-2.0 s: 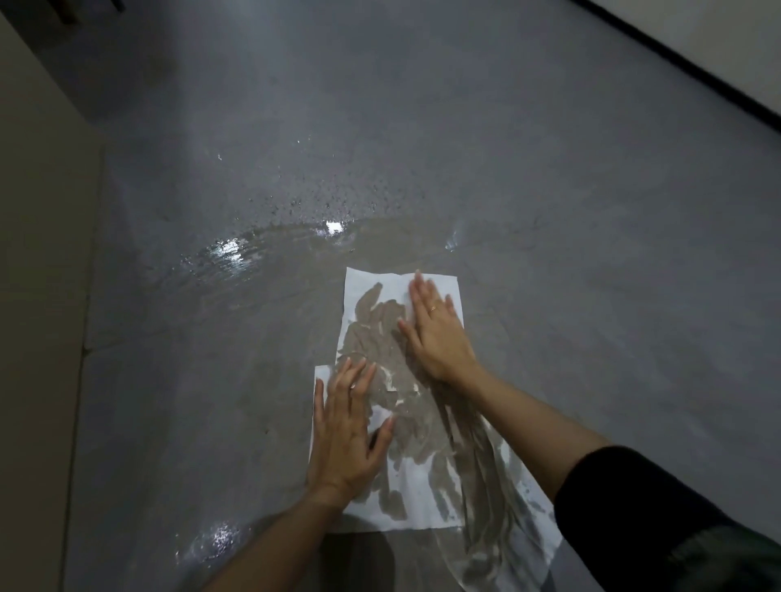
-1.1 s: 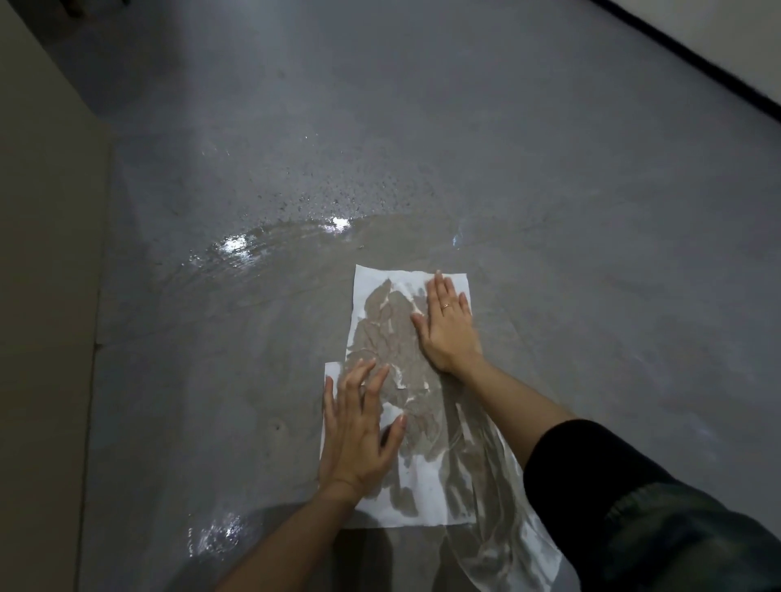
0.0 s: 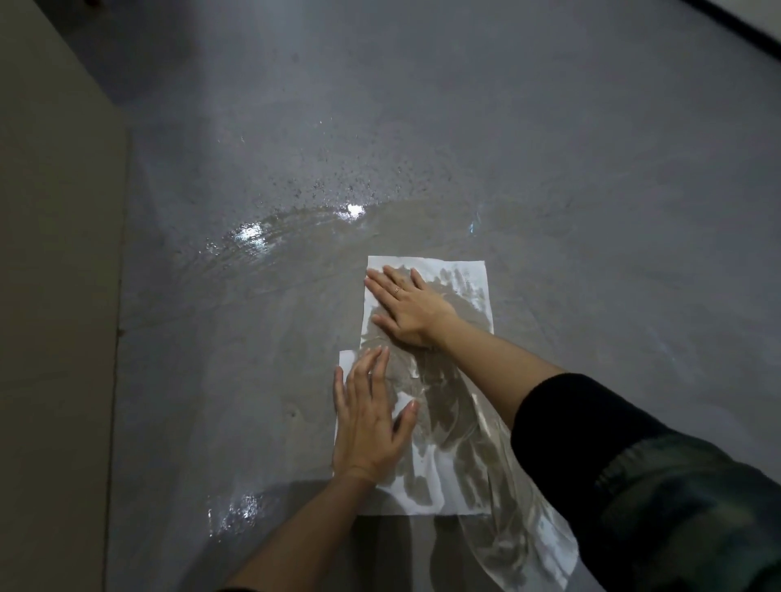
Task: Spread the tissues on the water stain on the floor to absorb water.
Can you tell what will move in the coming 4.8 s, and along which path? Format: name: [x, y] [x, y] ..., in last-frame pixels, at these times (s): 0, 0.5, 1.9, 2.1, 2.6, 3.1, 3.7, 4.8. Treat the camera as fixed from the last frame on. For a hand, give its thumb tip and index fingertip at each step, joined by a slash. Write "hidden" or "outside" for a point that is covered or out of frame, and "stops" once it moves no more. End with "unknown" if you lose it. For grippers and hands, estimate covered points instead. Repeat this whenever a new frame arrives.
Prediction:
bunch of soaked, brown-stained tissues: [437, 403] [439, 403] [455, 416] [457, 419] [453, 415] [448, 409] [447, 414] [446, 436]
left hand: [414, 394]/[385, 348] [416, 395]/[384, 345] [359, 360]/[357, 338] [402, 444]/[395, 388] [397, 568]/[370, 497] [402, 331]/[393, 289] [411, 378]/[388, 319] [394, 375]/[390, 321]
right hand: [374, 313]/[369, 277] [367, 329]/[360, 291] [418, 477]/[424, 418] [412, 518]/[419, 456] [446, 572]/[450, 504] [471, 325]/[478, 288] [468, 362]/[471, 318] [465, 369]/[458, 325]

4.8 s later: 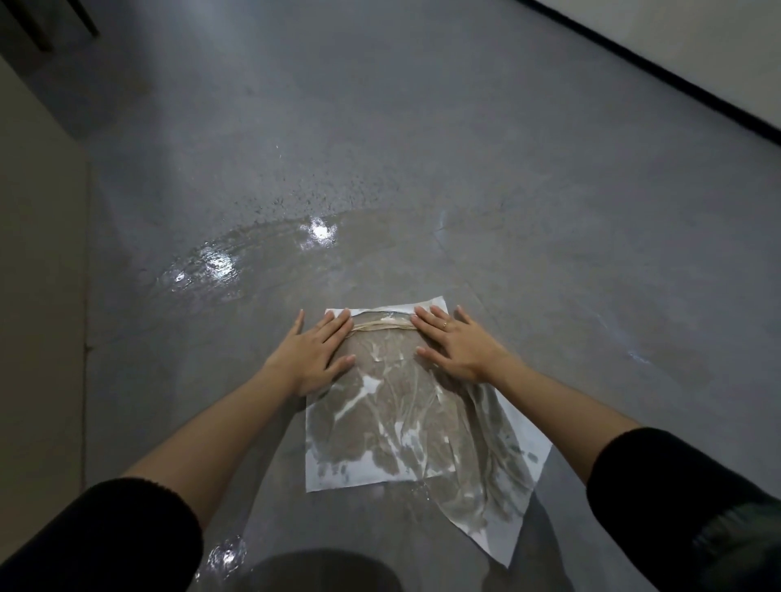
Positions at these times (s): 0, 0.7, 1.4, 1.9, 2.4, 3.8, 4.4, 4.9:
bunch of soaked, brown-stained tissues: [409, 409] [416, 437] [423, 474] [438, 504] [444, 525] [475, 468] [336, 556] [545, 432]
left hand: [355, 354]/[351, 314] [352, 427]/[356, 375] [359, 522]/[358, 457] [403, 575]/[378, 500] [361, 561]/[380, 522] [198, 530]/[261, 521] [182, 532]/[251, 522] [157, 547]/[228, 535]
right hand: [419, 346]/[413, 313] [436, 413]/[425, 369] [455, 499]/[442, 445] [451, 527]/[448, 474] [471, 590]/[513, 516] [470, 491]/[457, 451] outside/[305, 567] [525, 447]/[526, 416]

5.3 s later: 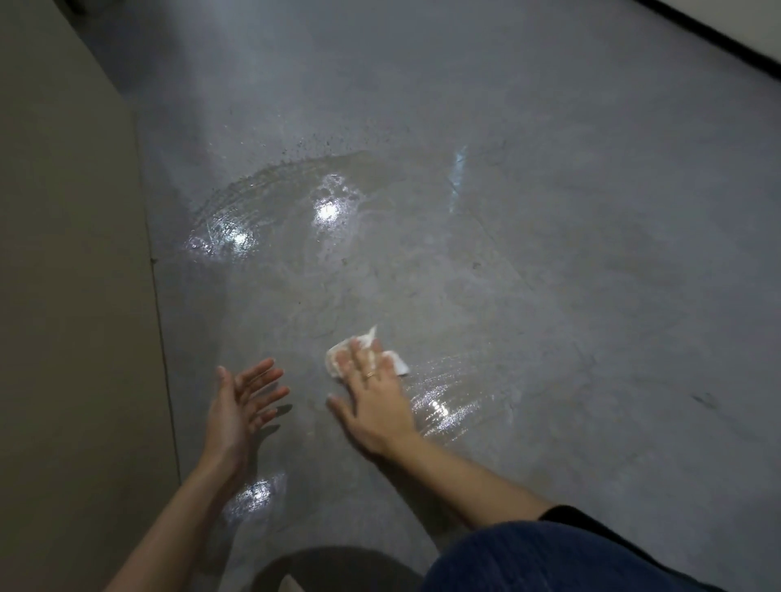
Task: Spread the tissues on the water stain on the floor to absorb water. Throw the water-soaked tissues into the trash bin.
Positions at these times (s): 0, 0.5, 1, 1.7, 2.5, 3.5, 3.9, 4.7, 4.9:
bunch of soaked, brown-stained tissues: [362, 355] [323, 463] [496, 366] [455, 384] [565, 394] [578, 489] [688, 324] outside hidden
left hand: [224, 364]/[275, 364] [213, 362]/[263, 362] [221, 361]/[270, 361] [232, 355]/[281, 355] [237, 345]/[287, 347] [265, 332]/[312, 340] [374, 275]/[402, 294] outside outside
right hand: [330, 392]/[343, 349] [341, 481]/[311, 474] [505, 382]/[479, 363] [455, 415]/[439, 381] [585, 400]/[550, 391] [597, 535]/[568, 507] [684, 344]/[676, 318] outside unknown

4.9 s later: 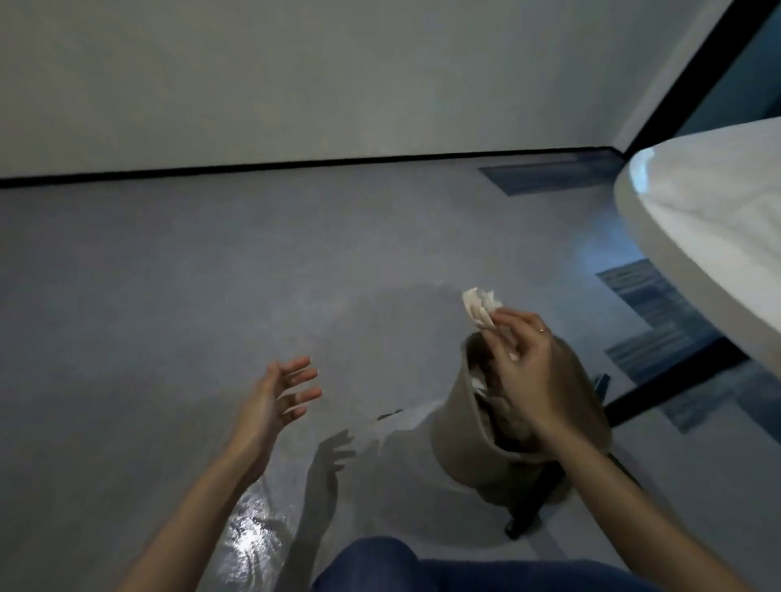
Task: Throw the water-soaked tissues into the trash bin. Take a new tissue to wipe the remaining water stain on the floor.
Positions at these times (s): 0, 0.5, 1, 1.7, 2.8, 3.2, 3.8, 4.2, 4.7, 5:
bunch of soaked, brown-stained tissues: [486, 315] [552, 401] [552, 401] [552, 401] hidden hidden hidden hidden hidden hidden
white tissue sheet: [730, 195] [730, 195] [730, 195] [447, 235] [273, 524] [277, 525] [279, 524] [281, 525] [225, 546] [173, 589]
left hand: [273, 360]/[310, 362] [399, 281]/[430, 291] [503, 228]/[534, 248] [422, 225]/[426, 227] [213, 543]/[200, 532] outside/[120, 588] outside outside outside outside
right hand: [491, 332]/[491, 317] [606, 312]/[575, 258] [779, 219]/outside [499, 206]/[498, 221] [277, 459]/[272, 432] [232, 527]/[240, 470] [240, 483]/[244, 457] [232, 559]/[235, 501] [177, 588]/[169, 534] outside/[98, 589]

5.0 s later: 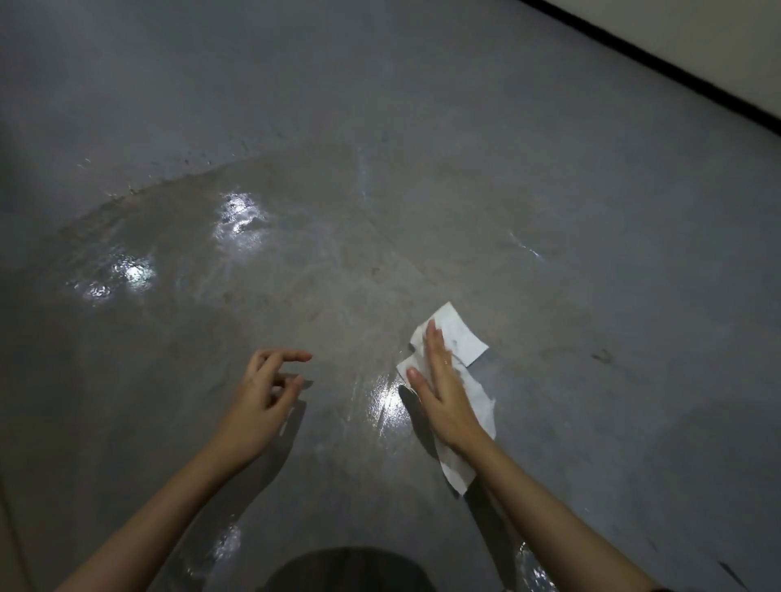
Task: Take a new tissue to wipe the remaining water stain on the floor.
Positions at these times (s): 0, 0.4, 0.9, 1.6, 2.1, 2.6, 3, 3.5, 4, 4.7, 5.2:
white tissue sheet: [451, 388] [442, 389] [397, 386] [374, 325] [315, 330] [260, 321] [219, 315] [171, 307] [225, 399] [239, 415] [270, 422]
left hand: [298, 375]/[312, 360] [285, 378]/[297, 361] [274, 383]/[287, 372] [239, 387]/[250, 377] [306, 358]/[305, 322] unknown
right hand: [411, 365]/[431, 326] [398, 385]/[426, 344] [424, 366]/[424, 334] [331, 333]/[354, 299] [388, 309]/[382, 299] unknown

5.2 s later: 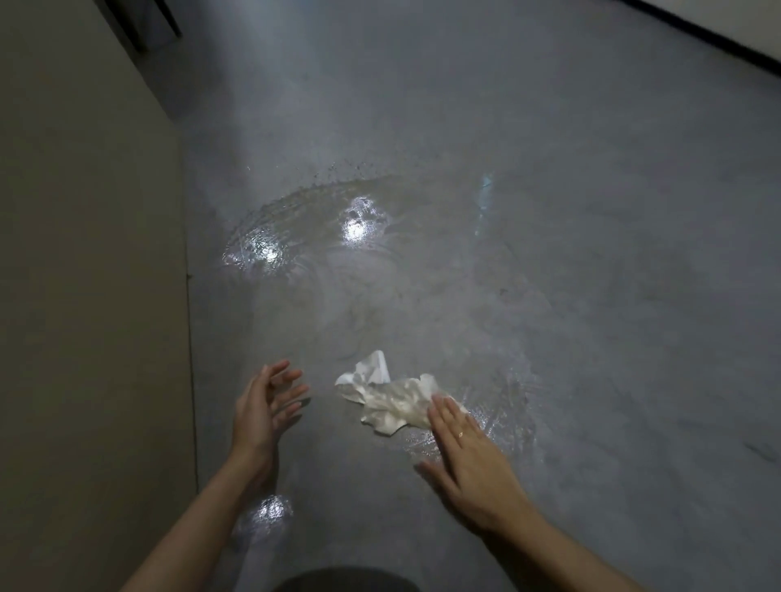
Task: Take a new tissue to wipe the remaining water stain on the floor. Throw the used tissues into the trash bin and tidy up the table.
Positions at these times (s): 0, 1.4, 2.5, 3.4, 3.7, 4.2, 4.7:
white tissue sheet: [393, 397] [506, 361] [636, 390] outside hidden hidden hidden
left hand: [269, 368]/[291, 366] [226, 358]/[261, 357] [320, 336]/[340, 338] [705, 376]/[728, 395] outside outside outside
right hand: [419, 455]/[431, 400] [458, 395]/[491, 359] [635, 417]/[633, 395] outside unknown

